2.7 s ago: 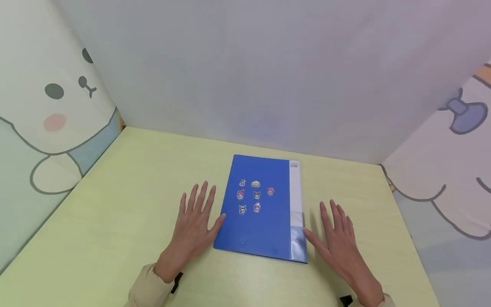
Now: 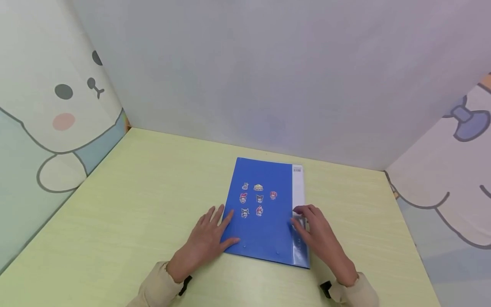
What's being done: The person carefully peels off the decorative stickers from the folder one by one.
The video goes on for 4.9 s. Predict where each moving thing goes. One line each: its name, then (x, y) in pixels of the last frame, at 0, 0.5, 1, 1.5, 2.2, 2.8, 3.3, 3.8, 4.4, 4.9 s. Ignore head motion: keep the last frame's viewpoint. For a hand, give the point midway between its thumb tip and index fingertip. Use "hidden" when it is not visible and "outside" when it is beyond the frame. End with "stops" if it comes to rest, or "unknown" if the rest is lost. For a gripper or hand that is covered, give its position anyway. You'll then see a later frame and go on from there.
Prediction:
pink and white character sticker: (259, 211) (259, 211) (259, 211) (259, 211) (259, 211) (258, 212) (259, 212) (259, 212) (260, 212) (271, 208)
right hand: (294, 219) (286, 218) (278, 217) (273, 218) (265, 215) (260, 214) (262, 212) (262, 211) (263, 210) (275, 207)

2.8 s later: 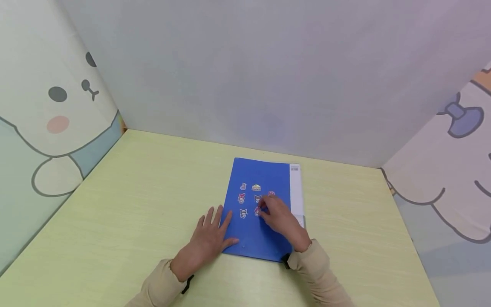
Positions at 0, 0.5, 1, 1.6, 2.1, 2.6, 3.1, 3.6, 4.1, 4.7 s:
pink and white character sticker: (257, 211) (257, 212) (258, 212) (259, 212) (269, 207) (282, 204) (296, 202) (308, 203) (315, 207) (318, 211)
right hand: (259, 213) (261, 212) (260, 210) (262, 210) (273, 206) (286, 202) (299, 201) (311, 203) (318, 207) (321, 211)

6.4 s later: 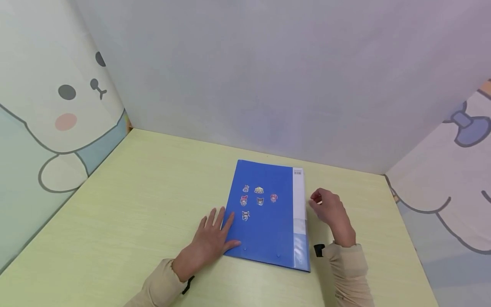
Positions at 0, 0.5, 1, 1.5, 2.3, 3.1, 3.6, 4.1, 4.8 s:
right hand: (314, 204) (301, 200) (290, 200) (285, 200) (276, 201) stops

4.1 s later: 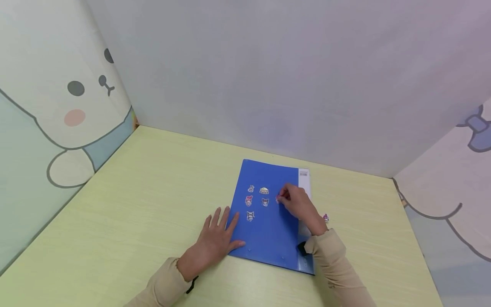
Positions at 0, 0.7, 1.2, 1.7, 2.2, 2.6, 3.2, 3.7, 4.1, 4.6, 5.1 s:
small pink character sticker: (278, 200) (279, 199) (284, 200) (293, 200) (305, 199) (312, 200) (322, 203) (326, 206) (327, 207) (326, 207) hidden
right hand: (281, 200) (282, 200) (288, 200) (297, 201) (310, 201) (317, 202) (327, 204) (331, 208) (333, 209) (332, 208) (325, 204)

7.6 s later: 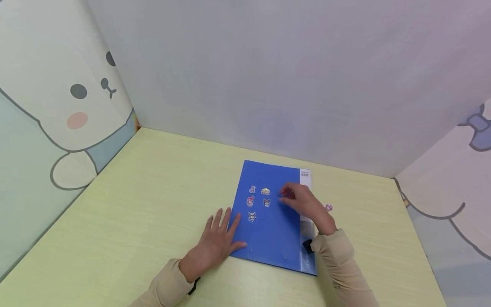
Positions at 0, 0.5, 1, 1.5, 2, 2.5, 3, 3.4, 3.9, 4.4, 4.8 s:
right hand: (282, 199) (274, 202) (271, 204) (269, 204) (268, 203) (269, 202) (269, 204) (269, 204) (269, 204) (273, 203) (278, 203)

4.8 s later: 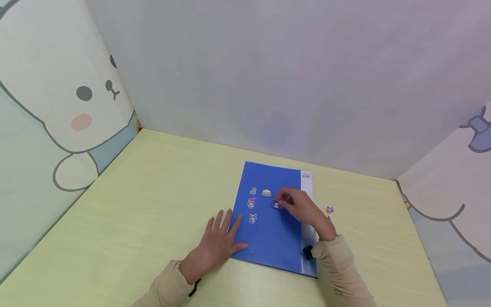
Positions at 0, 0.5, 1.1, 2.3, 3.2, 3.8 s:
dark-eared character sticker: (276, 204) (282, 204) (287, 204) (296, 204) (315, 205) (327, 208)
right hand: (279, 204) (286, 204) (291, 205) (301, 206) (320, 207) (331, 211)

